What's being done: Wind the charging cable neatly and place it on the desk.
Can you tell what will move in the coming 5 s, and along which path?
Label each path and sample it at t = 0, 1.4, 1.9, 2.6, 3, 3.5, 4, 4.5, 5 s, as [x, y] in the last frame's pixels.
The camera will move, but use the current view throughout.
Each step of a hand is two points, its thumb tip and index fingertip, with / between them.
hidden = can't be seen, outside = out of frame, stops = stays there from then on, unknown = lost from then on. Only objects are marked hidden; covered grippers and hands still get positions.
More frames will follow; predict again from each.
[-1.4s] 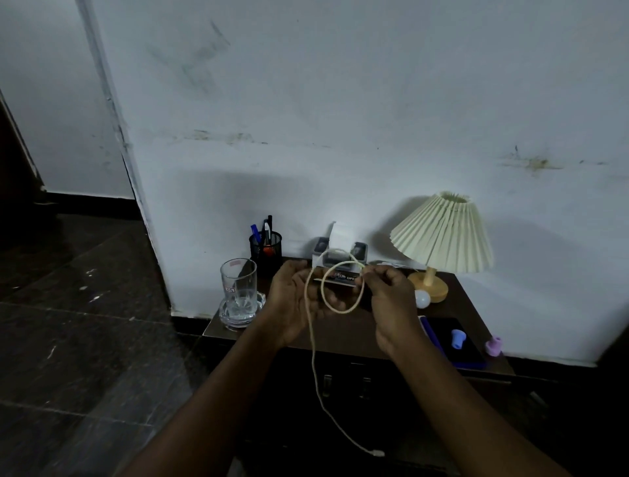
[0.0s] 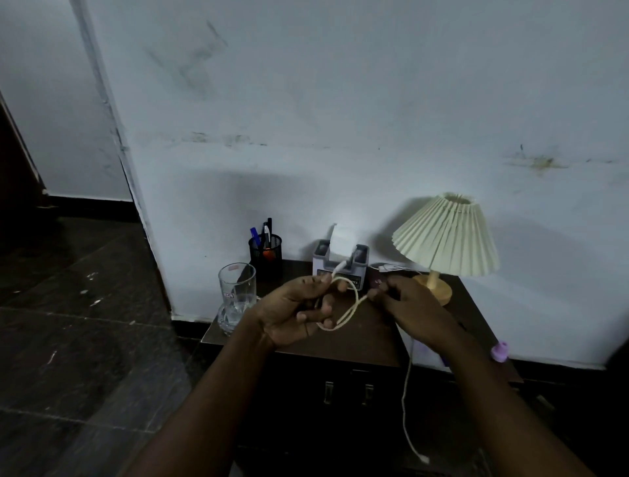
cream charging cable: [346, 310] [335, 318] [328, 303] [328, 289] [326, 287] [335, 292] [332, 297] [327, 296] [330, 290]
left hand: [333, 280]/[347, 291] [339, 292]/[355, 305] [319, 264]/[334, 256] [312, 257]/[304, 276] [309, 255]/[292, 285] [319, 253]/[295, 286] [319, 253]/[313, 288] [324, 257]/[334, 285] [316, 264]/[317, 281]
right hand: [368, 291]/[381, 305] [358, 292]/[380, 309] [324, 293]/[320, 302] [373, 299]/[368, 293] [369, 269]/[371, 257] [357, 285]/[355, 278] [345, 292]/[336, 284] [331, 300]/[318, 285] [386, 260]/[386, 257]

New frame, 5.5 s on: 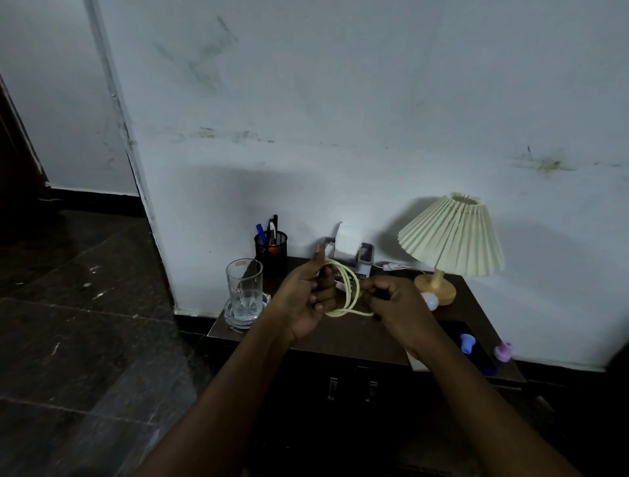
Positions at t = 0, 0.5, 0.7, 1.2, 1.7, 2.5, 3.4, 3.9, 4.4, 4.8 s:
cream charging cable: [344, 291] [353, 297] [351, 297] [351, 296] [358, 311] [369, 291] [363, 301] [358, 304] [354, 312] [347, 319]
left hand: [325, 248]/[330, 275] [337, 262]/[344, 287] [336, 261]/[348, 282] [345, 261]/[354, 282] [355, 280]/[359, 301] [331, 275]/[343, 279] [350, 293]/[338, 280] [348, 281]/[353, 280] [347, 295]/[337, 286] [339, 304]/[328, 294]
right hand: [358, 296]/[348, 290] [353, 291]/[352, 278] [360, 271]/[355, 270] [366, 268]/[367, 269] [383, 270]/[380, 277] [393, 263]/[380, 270] [371, 273]/[365, 282] [370, 283]/[365, 289] [367, 299]/[359, 301] [361, 310]/[357, 311]

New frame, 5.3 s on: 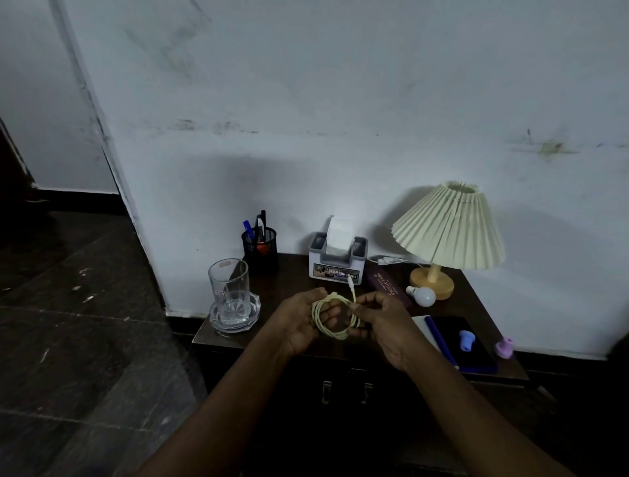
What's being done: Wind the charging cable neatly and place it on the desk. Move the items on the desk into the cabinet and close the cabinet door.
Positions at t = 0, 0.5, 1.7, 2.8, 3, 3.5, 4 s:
cream charging cable: [334, 315] [329, 319] [307, 313] [292, 317] stops
maroon spectacle case: [386, 284] [386, 284] [386, 284] [357, 301] [365, 299] [345, 290] [340, 297]
left hand: [330, 295]/[338, 296] [314, 307]/[315, 292] [300, 328]/[315, 313] [345, 284]/[361, 294] [359, 289]/[369, 292] [363, 293]/[360, 288] [350, 290]/[356, 302]
right hand: [350, 306]/[354, 304] [349, 325]/[349, 320] [360, 317]/[360, 322] [371, 319]/[375, 300] [365, 314]/[369, 292] [367, 304]/[365, 292] [352, 314]/[354, 306]

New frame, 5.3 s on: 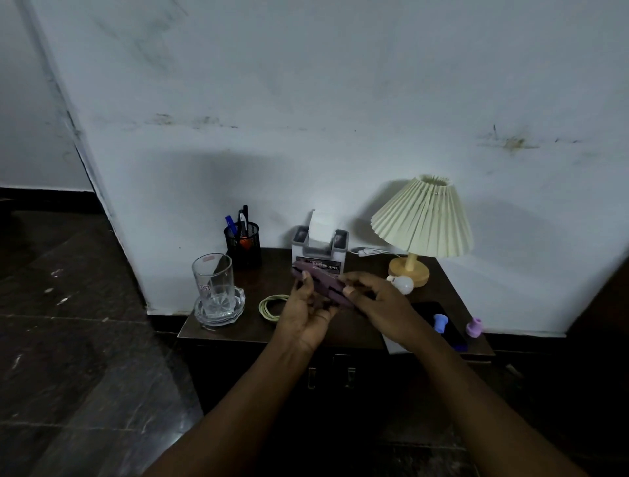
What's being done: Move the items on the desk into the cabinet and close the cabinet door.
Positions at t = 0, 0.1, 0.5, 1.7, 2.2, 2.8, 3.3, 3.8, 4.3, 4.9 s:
maroon spectacle case: [322, 282] [321, 281] [325, 290] [338, 314] [332, 306] stops
small blue stamp: [440, 323] [440, 323] [440, 323] [442, 324] [407, 314] [370, 303] [362, 305] stops
small pink stamp: [475, 328] [475, 328] [475, 328] hidden hidden [477, 327] [407, 302] [364, 321] stops
left hand: [309, 273]/[317, 270] [308, 269]/[321, 272] [328, 280]/[326, 278] [337, 289]/[343, 283] [392, 316]/[393, 297] [361, 301]/[370, 295] [356, 299]/[368, 261] [346, 298]/[352, 264] [362, 287]/[370, 268] [385, 309]/[382, 313]
right hand: [346, 289]/[339, 278] [341, 298]/[335, 280] [346, 283]/[348, 287] [443, 323]/[454, 312] [427, 312]/[434, 315] [486, 321]/[493, 312] [410, 303]/[408, 297] [366, 312]/[371, 304] [386, 330]/[397, 336] [393, 297]/[395, 293]

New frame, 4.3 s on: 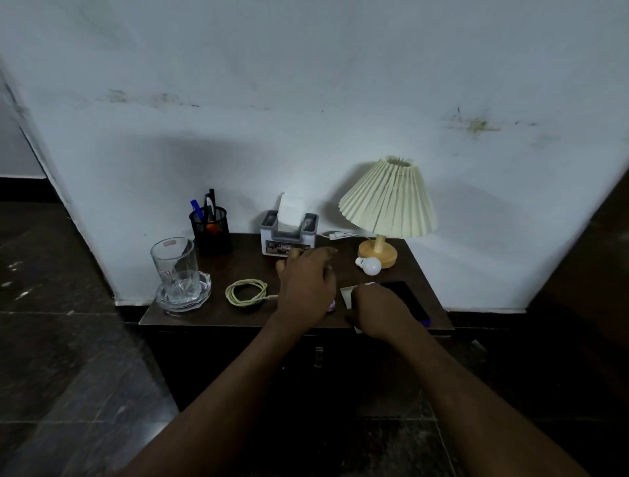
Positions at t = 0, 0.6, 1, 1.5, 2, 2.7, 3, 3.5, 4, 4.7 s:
blue ink pad with white lid: [391, 300] [370, 299] [382, 291] [391, 299] [385, 305] [376, 295] [382, 301] [390, 299] [379, 302] [368, 305]
left hand: [326, 268]/[334, 249] [347, 289]/[345, 292] [380, 309]/[375, 308] [371, 315]/[383, 307] [362, 316]/[365, 308] [387, 328]/[370, 298] [370, 315]/[373, 299] [377, 312]/[372, 292] [361, 320]/[371, 296] [305, 279]/[307, 278]
right hand: [350, 309]/[361, 314] [356, 277]/[360, 274] [386, 290]/[385, 301] [409, 283]/[408, 280] [404, 306]/[413, 304] [398, 302]/[392, 298] [418, 302]/[412, 293] [406, 295]/[405, 302] [397, 303]/[403, 307] [360, 272]/[362, 258]

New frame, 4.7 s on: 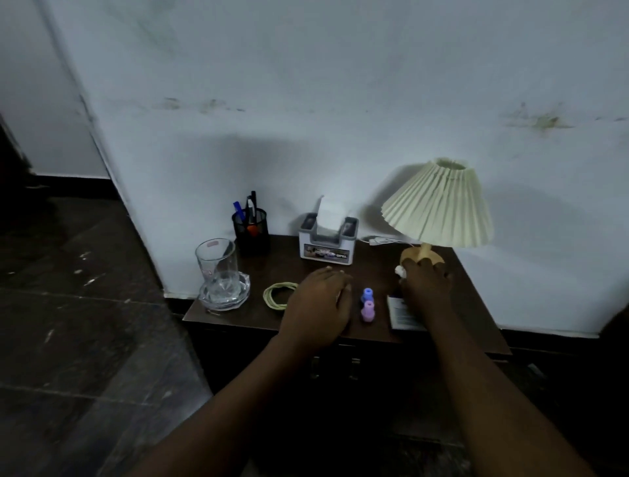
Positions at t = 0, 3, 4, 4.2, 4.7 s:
white light bulb: [402, 271] [390, 281] stops
drinking glass with glass coaster: [220, 274] [220, 274] [221, 269] [224, 279] [266, 378]

